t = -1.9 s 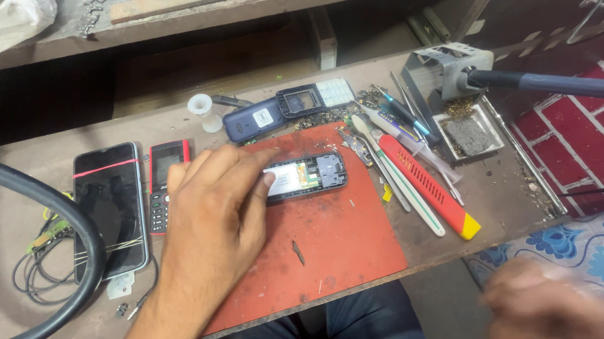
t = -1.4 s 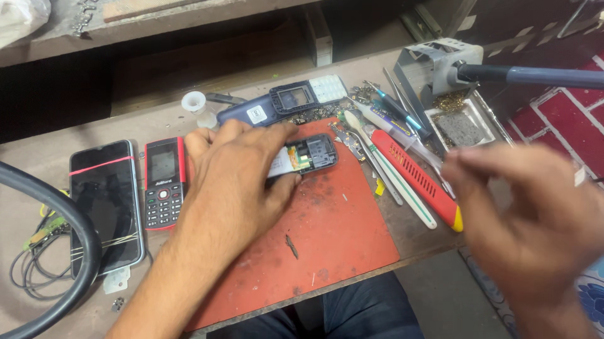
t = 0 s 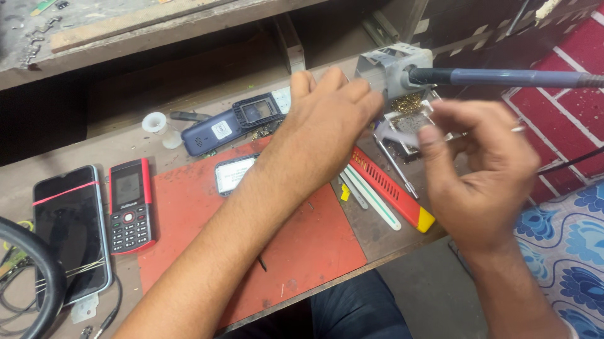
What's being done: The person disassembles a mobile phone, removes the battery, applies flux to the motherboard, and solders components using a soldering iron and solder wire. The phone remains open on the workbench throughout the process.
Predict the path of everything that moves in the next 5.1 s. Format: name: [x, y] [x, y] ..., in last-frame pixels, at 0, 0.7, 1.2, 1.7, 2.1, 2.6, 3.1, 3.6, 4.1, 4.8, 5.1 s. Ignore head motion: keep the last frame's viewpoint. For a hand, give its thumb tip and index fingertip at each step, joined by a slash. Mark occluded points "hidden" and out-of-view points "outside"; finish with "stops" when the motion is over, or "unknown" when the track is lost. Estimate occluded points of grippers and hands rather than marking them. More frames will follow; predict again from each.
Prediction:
flux paste syringe: [388, 133] [301, 113] [288, 116] [287, 116] [287, 117] [288, 122] [291, 123] [286, 121] [290, 128] [291, 126] [290, 118]
left hand: [367, 122]/[376, 108] [293, 138]/[289, 113] [248, 199]/[239, 150] [251, 199]/[239, 158] stops
right hand: [431, 131]/[438, 111] [288, 149]/[355, 20] [282, 134]/[327, 49] [281, 132]/[326, 55] [282, 132]/[327, 59] [288, 138]/[327, 60] [287, 138]/[332, 64] [284, 138]/[323, 69] [287, 142]/[331, 71] [289, 139]/[330, 72] [288, 135]/[332, 61]

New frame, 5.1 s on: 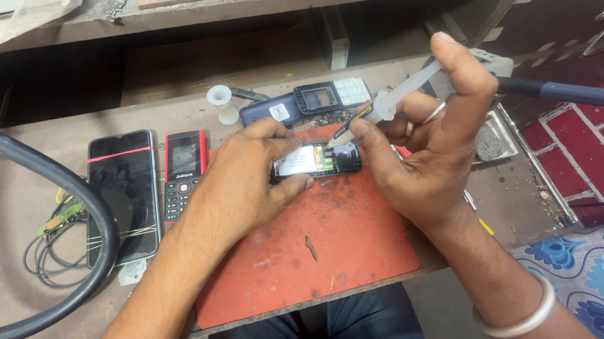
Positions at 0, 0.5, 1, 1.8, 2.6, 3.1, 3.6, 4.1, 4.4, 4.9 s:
flux paste syringe: [382, 106] [382, 109] [382, 108] [412, 95] [403, 107] [446, 145] stops
blue-handled soldering iron: [557, 91] [557, 91] [557, 91] [557, 91] [557, 91] [557, 91] outside outside outside [572, 143]
left hand: [308, 186]/[299, 144] [308, 185]/[299, 143] [307, 187]/[299, 146] [307, 184]/[298, 143] [308, 184]/[297, 145] [363, 158]/[369, 112] [466, 88]/[470, 81] [463, 86]/[464, 77] [466, 87]/[469, 75] [467, 84]/[472, 72]
right hand: [363, 124]/[441, 52] [363, 123]/[441, 45] [360, 124]/[437, 53] [395, 111]/[507, 31] [396, 118]/[401, 90] [490, 139]/[511, 158] outside outside outside [537, 116]/[547, 119]

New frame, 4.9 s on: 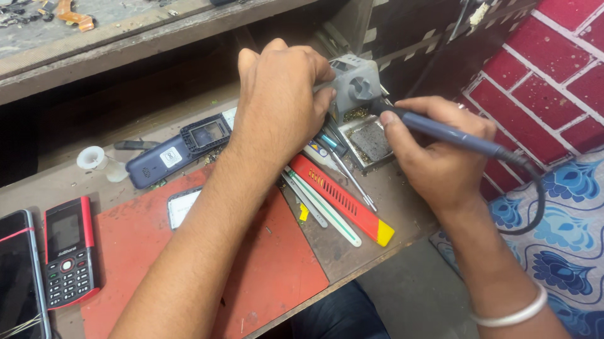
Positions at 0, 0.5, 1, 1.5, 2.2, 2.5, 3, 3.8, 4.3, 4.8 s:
blue-handled soldering iron: [427, 127] [431, 126] [429, 127] [430, 126] [423, 135] [422, 135] [429, 136] [447, 134] [428, 141] [427, 134]
right hand: [389, 109]/[400, 109] [394, 110]/[394, 103] [391, 118]/[386, 111] [390, 114]/[383, 110] [387, 115]/[388, 105] [385, 111]/[387, 109] [391, 115]/[388, 112] [407, 110]/[401, 111] [392, 117]/[389, 114] [391, 116]/[390, 106]

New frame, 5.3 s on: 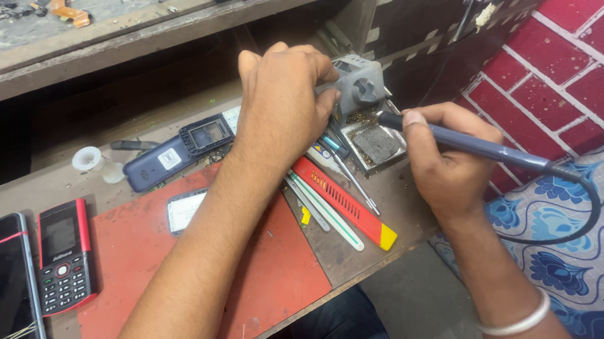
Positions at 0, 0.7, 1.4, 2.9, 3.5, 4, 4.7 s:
blue-handled soldering iron: [446, 137] [430, 140] [414, 156] [439, 135] [492, 124] [494, 123] [407, 119]
left hand: [335, 94]/[332, 80] [334, 94]/[331, 80] [336, 96]/[333, 80] [335, 97]/[334, 82] [335, 97]/[332, 82] [335, 97]/[334, 81] [112, 155]/[110, 108]
right hand: [413, 111]/[407, 118] [399, 111]/[396, 113] [381, 122]/[384, 115] [397, 119]/[390, 115] [476, 104]/[456, 112] [475, 99]/[450, 114] [382, 113]/[368, 102]

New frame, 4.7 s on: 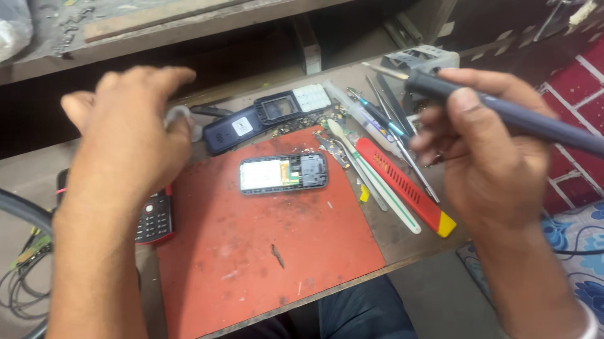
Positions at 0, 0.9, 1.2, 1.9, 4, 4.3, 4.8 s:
blue-handled soldering iron: [491, 106] [393, 150] [392, 152] [393, 152] [394, 155] [395, 154] [406, 153]
white solder wire spool: [183, 122] [233, 144] [244, 147] [258, 147] [265, 150] [244, 139] [168, 128]
left hand: [187, 118]/[190, 75] [241, 145]/[238, 115] [256, 156]/[250, 124] [265, 163]/[258, 127] [268, 166]/[260, 129] [242, 151]/[234, 117] [171, 133]/[155, 107]
right hand: [464, 99]/[448, 87] [364, 145]/[349, 137] [363, 148]/[348, 139] [367, 148]/[349, 142] [367, 150]/[349, 144] [368, 150]/[351, 143] [379, 145]/[360, 139]

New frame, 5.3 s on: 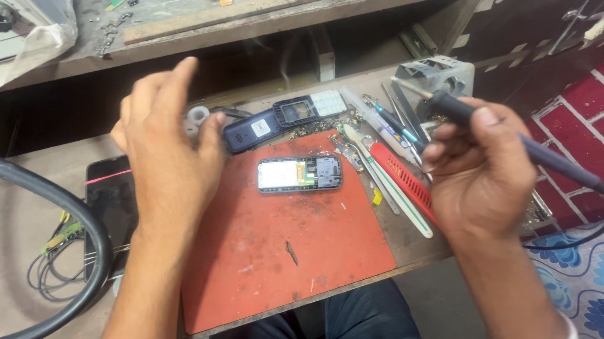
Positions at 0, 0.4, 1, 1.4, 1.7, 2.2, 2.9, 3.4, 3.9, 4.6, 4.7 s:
blue-handled soldering iron: [500, 133] [519, 132] [523, 139] [527, 138] [531, 139] [523, 141] [517, 139] [521, 140] [520, 139] [501, 137] [493, 136]
flat steel tweezers: [378, 184] [378, 184] [378, 184] [378, 184] [378, 184] [378, 184] [378, 184] [394, 162] [383, 112] [255, 86] [251, 95]
left hand: [224, 119]/[205, 81] [326, 141]/[340, 127] [334, 119]/[339, 110] [358, 136]/[393, 112] [357, 131]/[390, 126] [352, 146]/[371, 141] [376, 195]/[394, 198] [383, 189]/[391, 202] [375, 103]/[384, 99] [269, 93]/[276, 70] [264, 102]/[268, 90]
right hand: [485, 118]/[465, 116] [509, 114]/[486, 111] [507, 122]/[485, 118] [514, 121]/[492, 115] [520, 122]/[495, 118] [512, 125]/[491, 119] [506, 126]/[486, 119] [509, 123]/[488, 118] [508, 125]/[488, 116] [492, 127]/[475, 116] [483, 125]/[465, 115]

